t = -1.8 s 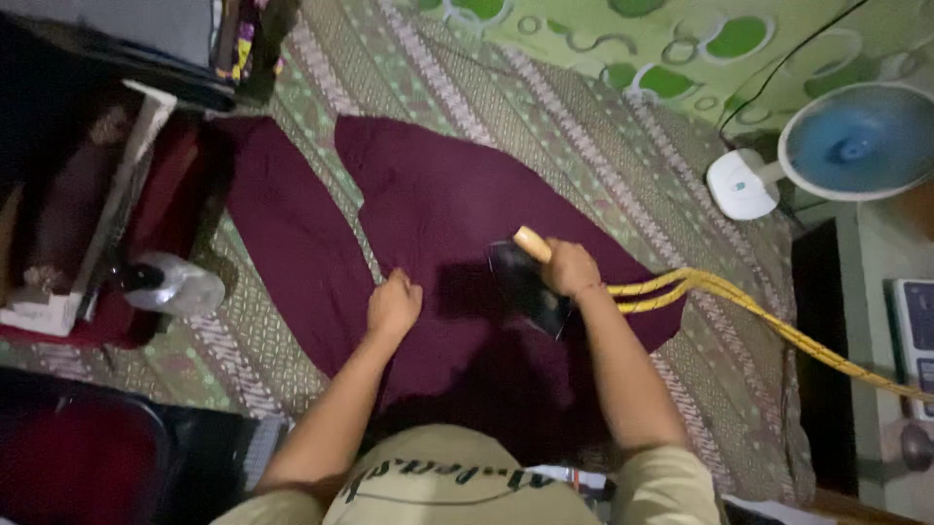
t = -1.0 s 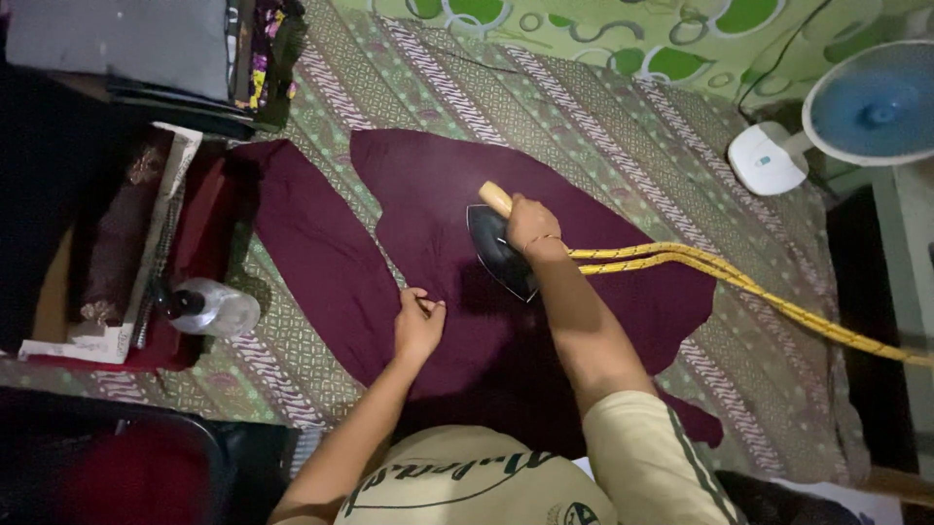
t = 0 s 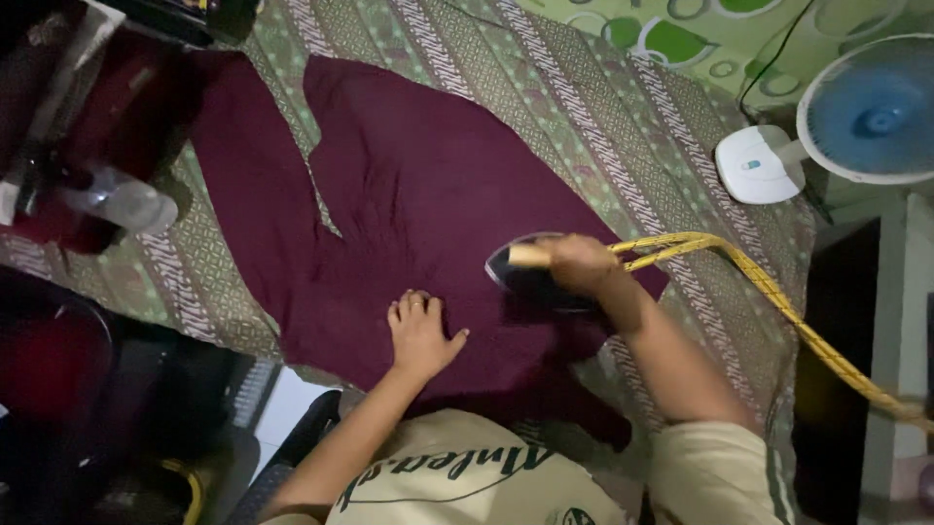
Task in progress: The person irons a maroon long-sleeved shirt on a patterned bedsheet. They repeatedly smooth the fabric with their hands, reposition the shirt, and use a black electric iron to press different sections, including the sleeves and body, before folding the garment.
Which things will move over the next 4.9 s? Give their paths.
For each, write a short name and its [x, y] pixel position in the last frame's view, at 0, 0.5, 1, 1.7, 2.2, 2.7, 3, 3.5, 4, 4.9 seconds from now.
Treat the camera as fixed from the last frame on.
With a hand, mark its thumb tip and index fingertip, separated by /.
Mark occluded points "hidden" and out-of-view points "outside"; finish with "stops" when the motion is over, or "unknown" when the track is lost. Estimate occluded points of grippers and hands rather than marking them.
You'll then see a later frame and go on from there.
maroon long-sleeved shirt: [423, 241] [448, 252] [446, 254] [424, 262] [420, 250] [416, 252] [422, 247] [431, 242] [418, 240] [528, 57]
black iron with wooden handle: [544, 271] [610, 310] [704, 289] [709, 302] stops
left hand: [462, 337]/[438, 310] [484, 348]/[456, 313] [394, 361]/[344, 346] [408, 385]/[388, 391] [397, 380]/[383, 378] [392, 354]/[384, 342] [388, 303]/[376, 320] [386, 302]/[376, 311] [400, 289]/[387, 285] outside
right hand: [550, 259]/[539, 247] [600, 297]/[590, 287] [717, 271]/[732, 261] [557, 271]/[570, 243] [470, 287]/[470, 260] [455, 275]/[454, 267] [457, 280]/[456, 272] [539, 236]/[549, 221] [569, 252]/[584, 239] [810, 105]/[792, 87]

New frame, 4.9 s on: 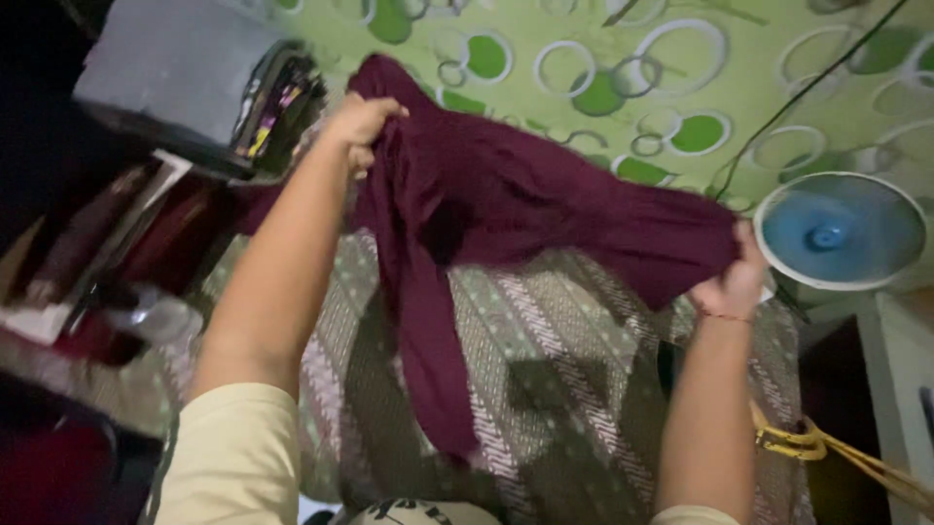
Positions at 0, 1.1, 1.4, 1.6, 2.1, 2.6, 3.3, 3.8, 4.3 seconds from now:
maroon long-sleeved shirt: [489, 197] [499, 269] [493, 273] [496, 287] [496, 284] [489, 291] [495, 283] [490, 291] [492, 293]
left hand: [394, 110]/[391, 117] [399, 332]/[366, 312] [364, 324]/[353, 310] [309, 325]/[302, 308] [351, 377]/[324, 362] [466, 403]/[462, 403] [435, 302]/[415, 304] [408, 330]/[377, 327] [442, 371]/[431, 370]
right hand: [740, 227]/[721, 213] [584, 451]/[610, 437] [609, 447]/[625, 434] [632, 466]/[648, 446] [623, 476]/[652, 462] [651, 495]/[663, 489] [541, 442]/[553, 438] [571, 476]/[581, 473] [602, 470]/[611, 471]

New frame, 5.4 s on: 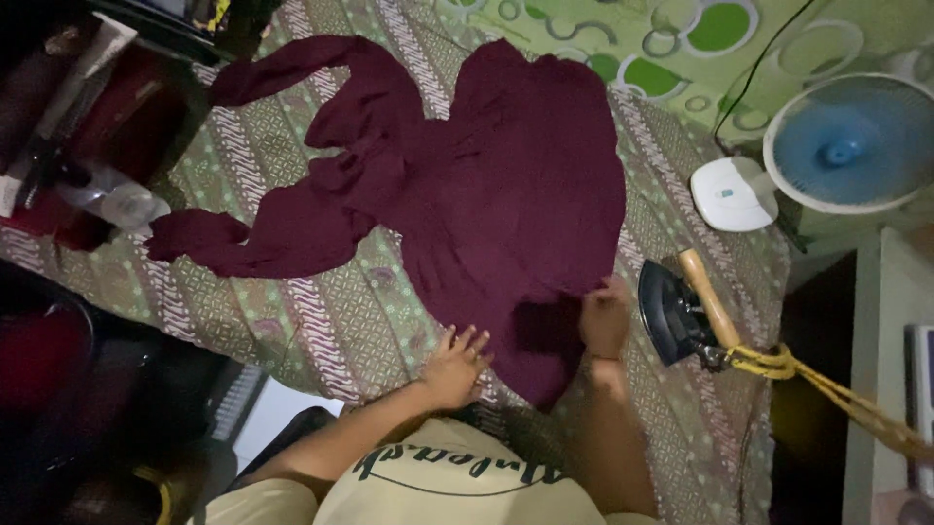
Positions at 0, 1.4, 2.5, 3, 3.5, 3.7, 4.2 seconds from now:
maroon long-sleeved shirt: [460, 190] [449, 180] [442, 184] [440, 187] [461, 198] [465, 197] [455, 195]
black iron with wooden handle: [680, 308] [454, 297] [431, 311] [423, 306] [531, 376] [597, 390] [684, 393]
left hand: [480, 385]/[488, 357] [390, 219]/[380, 216] [377, 222]/[373, 220] [364, 213]/[363, 209] [406, 249]/[391, 238] [407, 240]/[387, 232] [410, 219]/[395, 223]
right hand: [591, 291]/[605, 279] [473, 296]/[486, 281] [455, 324]/[455, 305] [423, 291]/[423, 282] [553, 376]/[552, 358] [613, 385]/[631, 367] [584, 358]/[604, 347]

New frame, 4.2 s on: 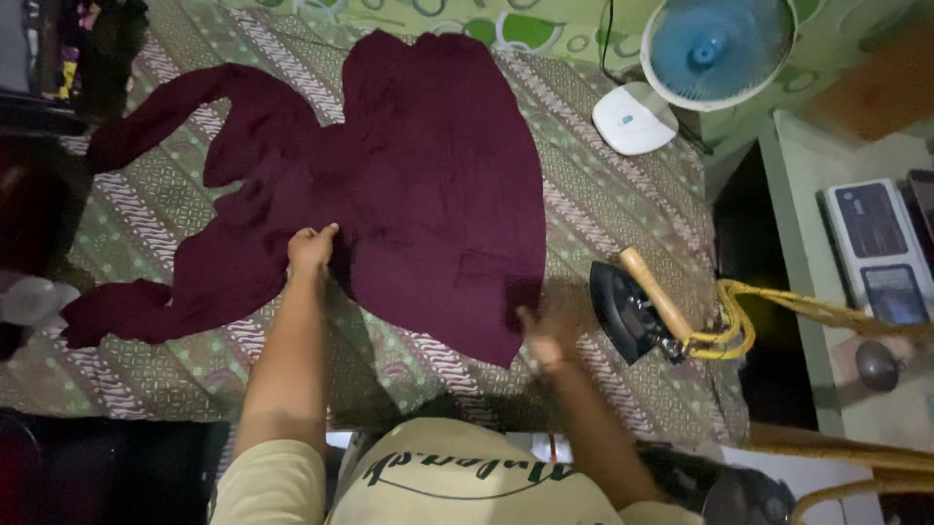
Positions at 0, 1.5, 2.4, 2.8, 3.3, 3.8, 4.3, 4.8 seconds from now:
maroon long-sleeved shirt: [372, 190] [377, 259] [371, 278] [386, 284] [371, 291] [373, 291] [368, 285] [371, 301]
left hand: [334, 226]/[322, 234] [341, 247]/[326, 221] [354, 193]/[345, 171] [419, 228]/[424, 209] [307, 271]/[295, 279] [407, 241]/[391, 201] [341, 251]/[298, 224] [375, 281]/[373, 261]
right hand: [533, 305]/[549, 289] [515, 330]/[526, 314] [518, 186]/[525, 181] [513, 194]/[517, 186] [537, 203]/[536, 200] [519, 200]/[524, 198] [579, 184]/[580, 189] [495, 243]/[507, 236]

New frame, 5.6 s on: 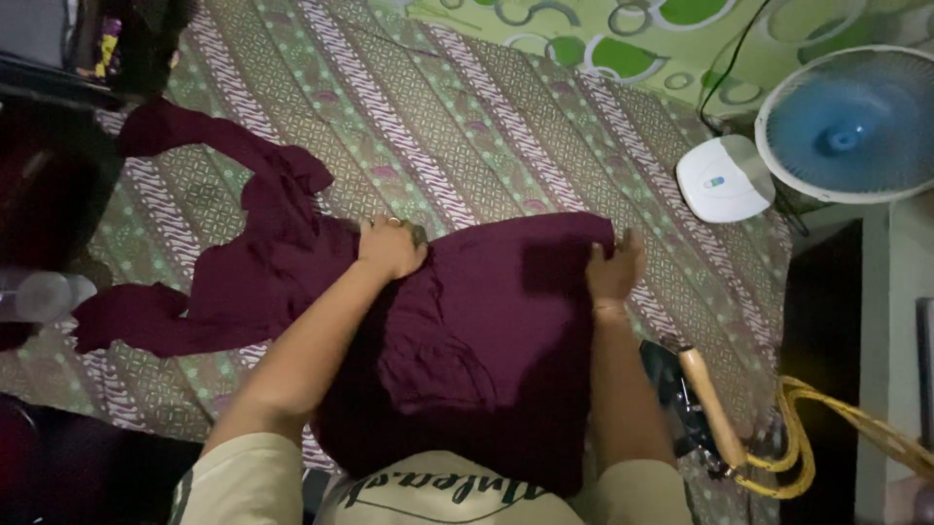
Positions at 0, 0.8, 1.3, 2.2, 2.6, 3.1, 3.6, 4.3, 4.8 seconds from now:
maroon long-sleeved shirt: [416, 314] [418, 308] [424, 304] [417, 302] [412, 297] [407, 298] [418, 299] [392, 319] [400, 344]
black iron with wooden handle: [687, 404] [664, 379] [555, 320] [556, 258] [500, 240] [434, 237] [595, 238] [474, 295] [482, 318]
left hand: [421, 248]/[407, 233] [421, 229]/[408, 226] [435, 230]/[424, 226] [430, 206]/[425, 206] [411, 197]/[409, 197] [339, 201]/[324, 192] [413, 242]/[384, 222] [389, 228]/[375, 211] [412, 325]/[415, 325]
right hand: [589, 248]/[624, 229] [679, 381]/[689, 361] [580, 301]/[574, 283] [577, 246]/[571, 233] [508, 217]/[504, 211] [446, 208]/[442, 211] [616, 221]/[617, 206] [488, 275]/[480, 269] [495, 278]/[489, 280]

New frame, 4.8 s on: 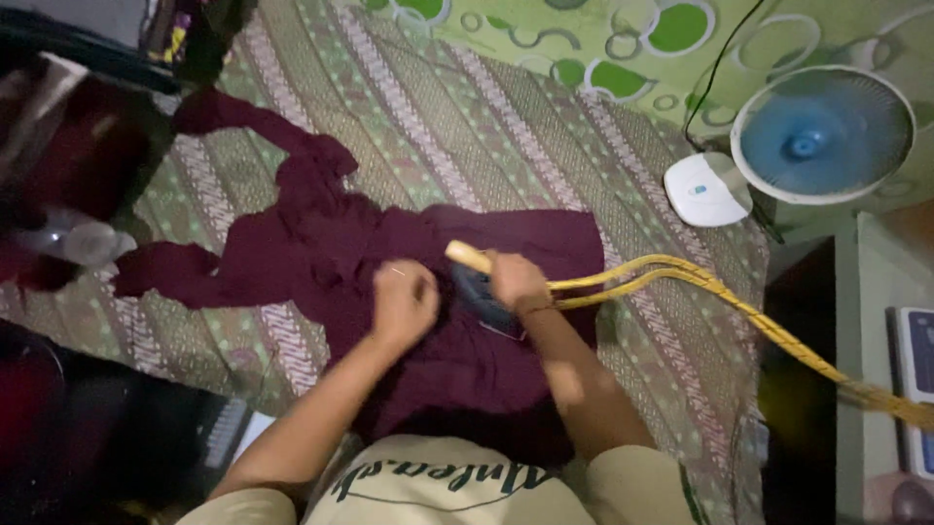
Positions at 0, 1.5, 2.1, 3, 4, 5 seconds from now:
maroon long-sleeved shirt: [416, 299] [414, 311] [406, 300] [398, 243] [421, 277] [437, 287]
black iron with wooden handle: [489, 290] [520, 330] [672, 324] stops
left hand: [428, 284]/[431, 282] [389, 330]/[360, 308] [308, 299]/[306, 305] [333, 230]/[315, 256] [337, 353]/[329, 329] [507, 426]/[515, 421]
right hand: [502, 256]/[495, 261] [533, 308]/[537, 299] [603, 278]/[622, 262] [583, 182]/[607, 169] [558, 429]/[568, 400] [604, 263]/[604, 250]

